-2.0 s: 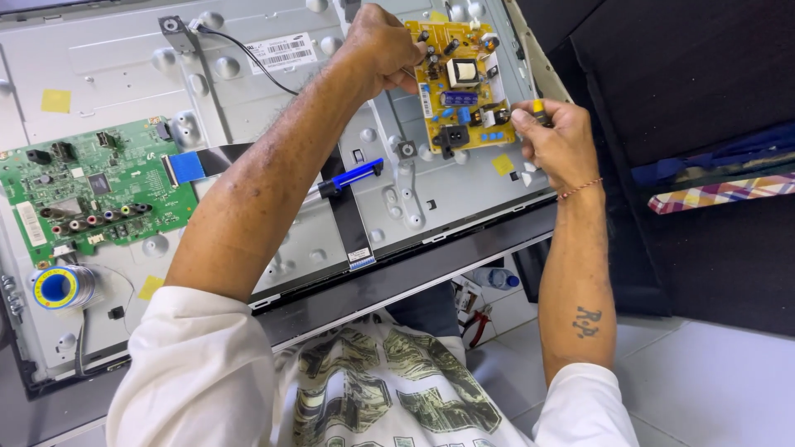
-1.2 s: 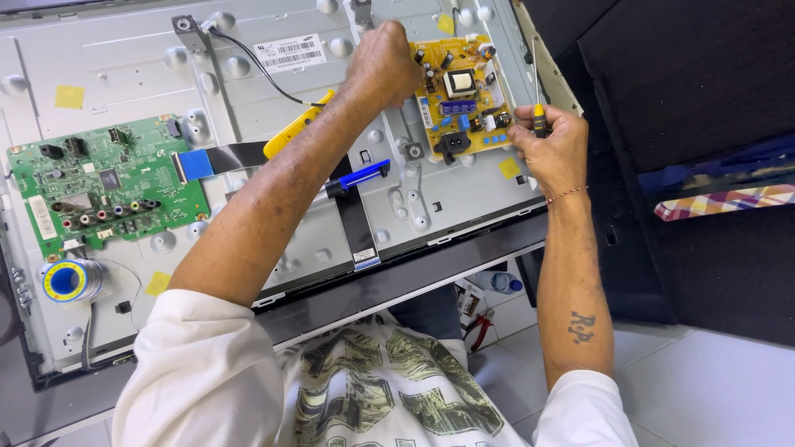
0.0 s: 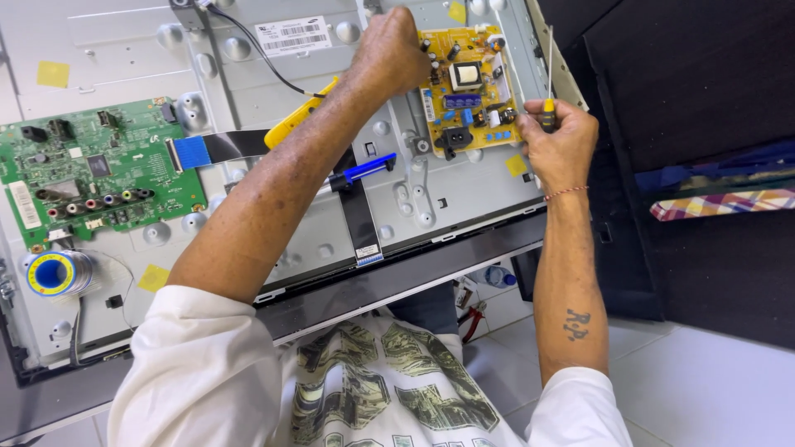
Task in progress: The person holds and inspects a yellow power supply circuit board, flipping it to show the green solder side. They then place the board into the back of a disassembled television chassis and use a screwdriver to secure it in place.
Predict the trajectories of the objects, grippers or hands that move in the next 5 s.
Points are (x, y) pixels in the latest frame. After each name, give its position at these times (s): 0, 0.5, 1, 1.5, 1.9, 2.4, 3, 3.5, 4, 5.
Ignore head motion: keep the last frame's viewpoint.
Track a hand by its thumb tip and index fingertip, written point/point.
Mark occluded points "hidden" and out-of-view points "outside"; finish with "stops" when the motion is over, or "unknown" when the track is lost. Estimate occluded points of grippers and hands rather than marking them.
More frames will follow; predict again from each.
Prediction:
yellow and black screwdriver: (549, 107) (553, 188) (416, 328) (414, 341) (410, 327) (407, 320) (466, 250) (497, 73) (492, 76) (539, 89)
left hand: (415, 66)/(416, 44) (445, 190)/(442, 189) (440, 422)/(391, 417) (411, 392)/(392, 409) (404, 369)/(384, 385) (400, 356)/(374, 372) (394, 321)/(399, 336) (385, 304)/(391, 317) (383, 300)/(388, 315) (389, 305)/(394, 316)
right hand: (519, 117)/(522, 111) (541, 194)/(535, 181) (399, 357)/(389, 345) (389, 343)/(383, 336) (380, 318)/(379, 315) (373, 303)/(370, 306) (446, 238)/(437, 229) (435, 91)/(474, 67) (431, 92)/(471, 69) (485, 72)/(497, 62)

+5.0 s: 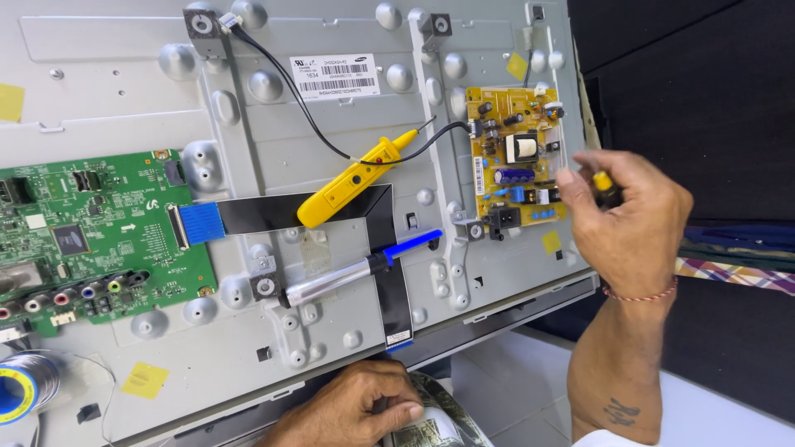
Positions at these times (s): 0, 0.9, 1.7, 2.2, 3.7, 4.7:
yellow and black screwdriver: (601, 181) (585, 207) (457, 369) (493, 362) (531, 274) (531, 274)
left hand: (421, 408)/(422, 415) (421, 410)/(424, 410) outside outside (524, 63)/(524, 44) (564, 64)/(555, 34)
right hand: (562, 168)/(573, 156) (555, 213)/(556, 173) (454, 369)/(453, 352) (489, 364)/(490, 352) (541, 121)/(559, 95) (553, 131)/(564, 108)

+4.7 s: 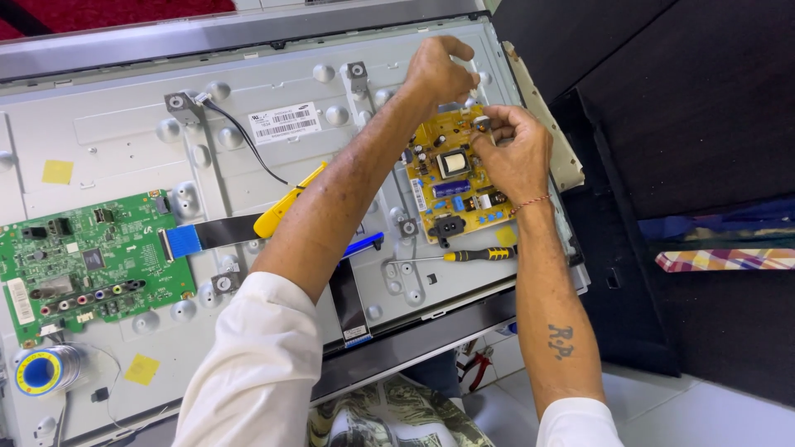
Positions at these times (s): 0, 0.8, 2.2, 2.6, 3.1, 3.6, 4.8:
yellow power supply circuit board: (456, 174) (463, 164) (464, 162) (464, 164) (466, 163) (464, 157) (464, 153)
left hand: (480, 80)/(471, 59) (471, 90)/(483, 82) (474, 98)/(483, 94) (459, 93)/(480, 99) (461, 88)/(477, 100) (467, 102)/(480, 83) (463, 86)/(485, 87)
right hand: (475, 135)/(481, 114) (481, 125)/(491, 106) (485, 124)/(493, 105) (482, 125)/(491, 102) (483, 122)/(491, 100) (483, 117)/(493, 96) (484, 114)/(495, 94)

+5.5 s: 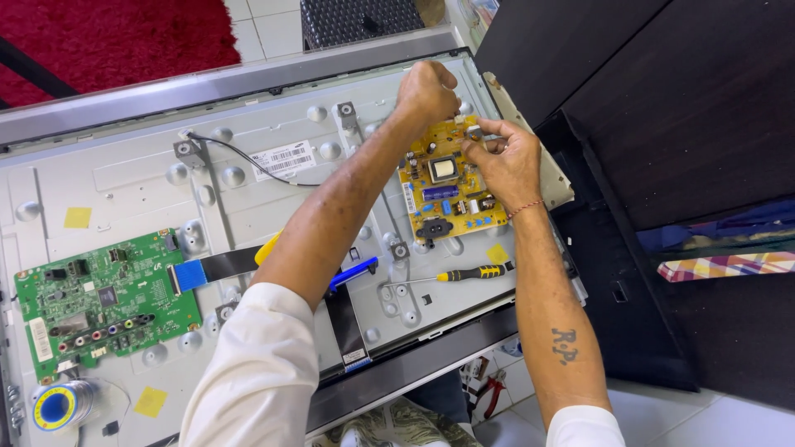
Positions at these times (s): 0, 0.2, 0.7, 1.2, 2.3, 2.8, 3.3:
yellow power supply circuit board: (447, 178) (448, 178) (459, 165) (442, 186) (437, 190) stops
left hand: (460, 103)/(455, 90) (457, 104)/(450, 82) (386, 118)/(394, 113) (370, 146)/(376, 155) (376, 146)/(381, 151) (385, 152)/(381, 147) (386, 153)/(382, 149)
right hand: (462, 141)/(474, 119) (463, 142)/(475, 121) (467, 137)/(472, 114) (444, 153)/(452, 131) (497, 237)/(504, 212) (485, 235)/(497, 216) (488, 234)/(500, 225)

